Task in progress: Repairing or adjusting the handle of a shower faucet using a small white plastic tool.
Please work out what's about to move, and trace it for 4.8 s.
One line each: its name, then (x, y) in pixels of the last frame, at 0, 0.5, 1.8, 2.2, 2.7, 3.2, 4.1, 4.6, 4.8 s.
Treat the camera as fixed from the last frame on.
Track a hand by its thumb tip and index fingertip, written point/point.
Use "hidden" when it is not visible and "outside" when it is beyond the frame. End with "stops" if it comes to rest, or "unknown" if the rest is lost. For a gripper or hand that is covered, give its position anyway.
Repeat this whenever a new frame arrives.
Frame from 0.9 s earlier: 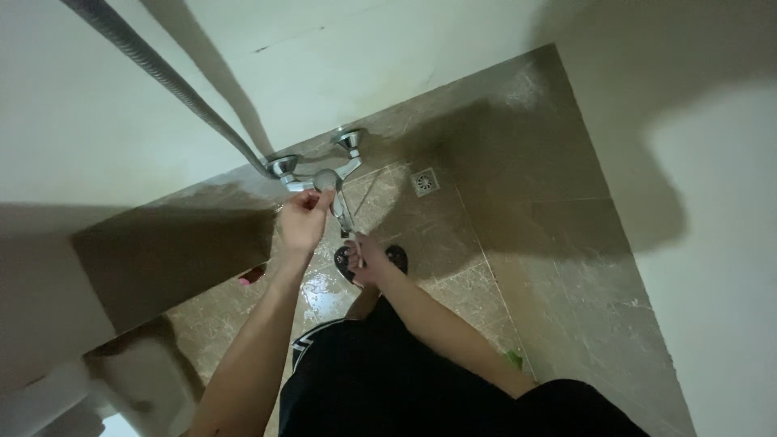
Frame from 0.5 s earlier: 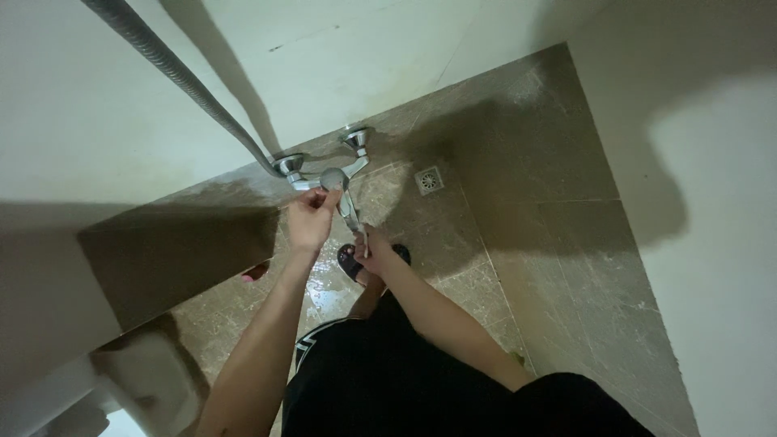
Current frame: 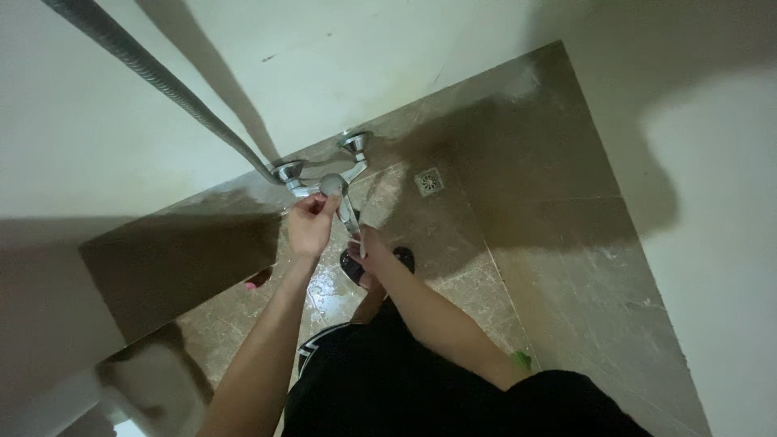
small white brush with dark bristles: (362, 237) (365, 214) (369, 215) (366, 196) (368, 220) (366, 228) (368, 213) (371, 228) (370, 201)
left hand: (337, 199)/(335, 210) (344, 200)/(340, 208) (346, 200)/(341, 213) (355, 197)/(347, 203) (352, 201)/(345, 205) (346, 204)/(341, 209) (346, 207)/(342, 211) (345, 209)/(340, 213) (354, 207)/(347, 210)
right hand: (360, 224)/(355, 228) (360, 229)/(358, 227) (375, 220)/(375, 216) (368, 201)/(367, 197) (370, 220)/(369, 216) (370, 233)/(371, 229) (374, 207)/(370, 207) (378, 225)/(374, 224) (375, 200)/(373, 197)

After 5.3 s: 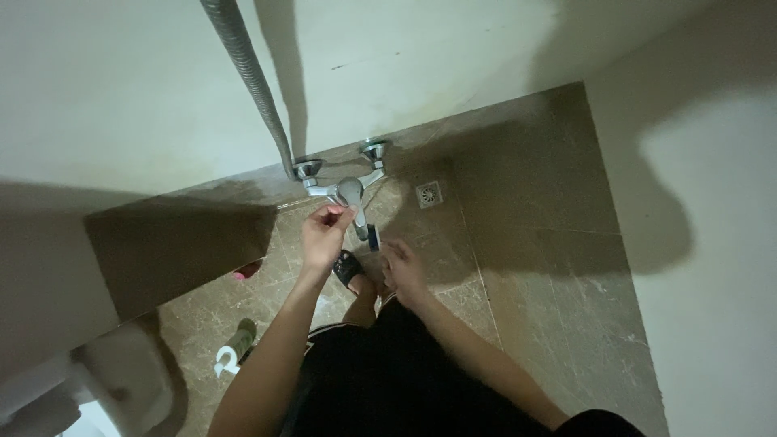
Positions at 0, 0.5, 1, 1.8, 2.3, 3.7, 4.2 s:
small white brush with dark bristles: (376, 243) (366, 209) (367, 231) (365, 247) (365, 234) (386, 257) (476, 268)
left hand: (356, 209)/(350, 213) (354, 213)/(349, 215) (356, 210)/(350, 212) (356, 210)/(351, 214) (362, 214)/(355, 215) (275, 332)/(290, 355) (310, 292)/(310, 300)
right hand: (383, 246)/(382, 245) (371, 217)/(370, 213) (370, 225)/(369, 224) (364, 267)/(358, 251) (366, 263)/(360, 243) (380, 246)/(376, 251) (472, 261)/(472, 280)

